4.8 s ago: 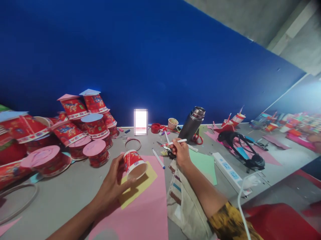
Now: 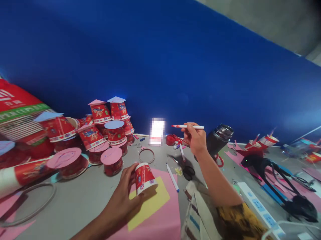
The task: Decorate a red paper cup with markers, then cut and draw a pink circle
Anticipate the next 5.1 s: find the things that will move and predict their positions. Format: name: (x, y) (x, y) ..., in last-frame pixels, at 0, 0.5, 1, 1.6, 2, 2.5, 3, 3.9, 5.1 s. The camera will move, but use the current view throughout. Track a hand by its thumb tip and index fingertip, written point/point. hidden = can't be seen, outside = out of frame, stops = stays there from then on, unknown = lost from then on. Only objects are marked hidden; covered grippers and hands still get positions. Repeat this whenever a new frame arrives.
red patterned paper cup: (145, 179) (147, 189) (147, 188) (148, 187) (150, 186) (150, 187) (147, 186) (147, 188) (147, 189)
white marker with red tip: (188, 127) (183, 192) (178, 208) (179, 198) (171, 193) (171, 194) (183, 203) (175, 214) (174, 214)
left hand: (148, 188)/(139, 165) (145, 204)/(149, 174) (146, 203)/(149, 174) (151, 204)/(147, 173) (149, 200)/(145, 171) (150, 202)/(149, 172) (146, 200)/(147, 172) (148, 203)/(149, 173) (147, 203)/(151, 175)
right hand: (186, 124)/(185, 127) (175, 192)/(174, 193) (166, 207)/(168, 210) (170, 198)/(166, 197) (162, 200)/(160, 195) (164, 199)/(161, 194) (174, 203)/(168, 200) (165, 213)/(165, 219) (164, 212)/(164, 216)

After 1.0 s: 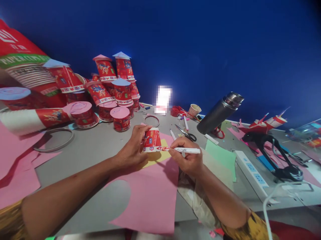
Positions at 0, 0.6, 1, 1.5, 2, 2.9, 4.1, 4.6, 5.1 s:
white marker with red tip: (180, 150) (181, 144) (173, 144) (174, 143) (184, 146) (177, 153) stops
right hand: (169, 149)/(171, 151) (172, 144)/(169, 142) (165, 148)/(163, 144) (167, 147)/(164, 142) (176, 145)/(171, 144) (167, 152)/(167, 156) stops

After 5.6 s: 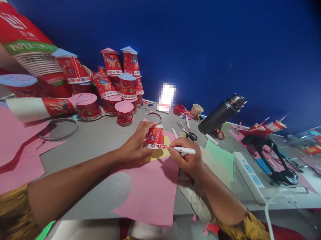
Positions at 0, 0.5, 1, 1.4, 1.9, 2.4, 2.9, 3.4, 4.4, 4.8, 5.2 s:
white marker with red tip: (179, 149) (181, 148) (180, 148) (179, 147) (185, 143) (181, 145) (179, 145) (180, 144) (181, 143) (183, 140) (182, 138)
left hand: (156, 148)/(159, 125) (155, 148)/(159, 125) (154, 148)/(159, 126) (156, 148)/(159, 126) (151, 146)/(155, 123) (157, 147)/(154, 122) (158, 147)/(154, 123) (158, 146)/(154, 123) (158, 147)/(154, 123) (158, 146)/(153, 122) (155, 144)/(152, 121)
right hand: (169, 148)/(169, 150) (172, 146)/(172, 150) (170, 146)/(171, 150) (171, 146)/(171, 150) (178, 140)/(178, 145) (173, 144)/(172, 146) (170, 144)/(169, 146) (172, 142)/(171, 145) (171, 143)/(171, 145) (175, 140)/(173, 141) (175, 138)/(171, 137)

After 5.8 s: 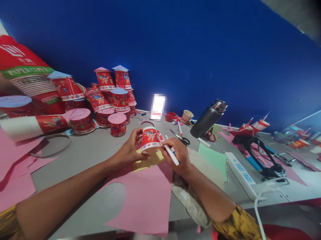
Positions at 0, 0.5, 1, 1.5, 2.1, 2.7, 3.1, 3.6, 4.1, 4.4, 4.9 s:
white marker with red tip: (169, 149) (167, 152) (171, 156) (169, 158) (171, 158) (170, 157) (170, 157) (171, 156) (171, 157) (169, 157) (171, 151)
left hand: (152, 156)/(146, 130) (147, 153)/(150, 129) (147, 152)/(147, 130) (149, 153)/(148, 131) (147, 153)/(148, 131) (146, 153)/(148, 131) (146, 153)/(148, 132) (147, 153)/(147, 131) (147, 153)/(148, 132) (146, 153)/(148, 131) (150, 154)/(148, 131)
right hand: (162, 147)/(161, 145) (162, 148)/(160, 147) (163, 154)/(161, 154) (161, 156)/(158, 157) (163, 155)/(160, 157) (162, 156)/(159, 157) (162, 156)/(160, 157) (163, 154)/(160, 156) (162, 155)/(160, 157) (161, 155)/(159, 157) (164, 152)/(164, 146)

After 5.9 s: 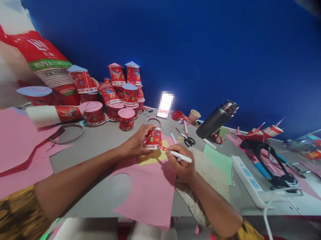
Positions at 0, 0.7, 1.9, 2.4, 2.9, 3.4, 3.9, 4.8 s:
red patterned paper cup: (154, 139) (154, 139) (154, 139) (154, 139) (156, 137) (157, 132) (158, 136) (156, 140)
white marker with red tip: (177, 154) (177, 155) (178, 154) (179, 153) (186, 142) (178, 144) (173, 149) (169, 151)
left hand: (153, 150)/(158, 127) (154, 150)/(158, 128) (155, 151)/(158, 128) (153, 150)/(158, 128) (154, 149)/(154, 127) (157, 149)/(150, 126) (159, 155)/(153, 127) (156, 155)/(160, 132)
right hand: (169, 152)/(166, 152) (168, 152)/(166, 153) (169, 151)/(167, 153) (170, 151)/(168, 152) (181, 141)/(177, 136) (170, 145)/(170, 142) (167, 145)/(168, 146) (165, 146)/(165, 150)

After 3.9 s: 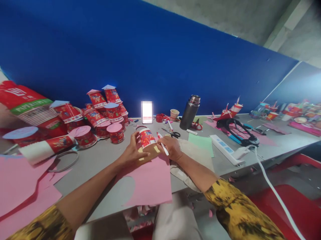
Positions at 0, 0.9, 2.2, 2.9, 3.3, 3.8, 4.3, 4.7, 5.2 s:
left hand: (151, 152)/(141, 132) (149, 154)/(147, 134) (142, 150)/(143, 131) stops
right hand: (157, 143)/(157, 144) (155, 144)/(156, 147) (155, 149)/(152, 150) (153, 149)/(151, 150) (154, 148)/(153, 149) (154, 149)/(152, 150) (154, 148)/(153, 150) (154, 148)/(153, 149) (156, 146)/(155, 148)

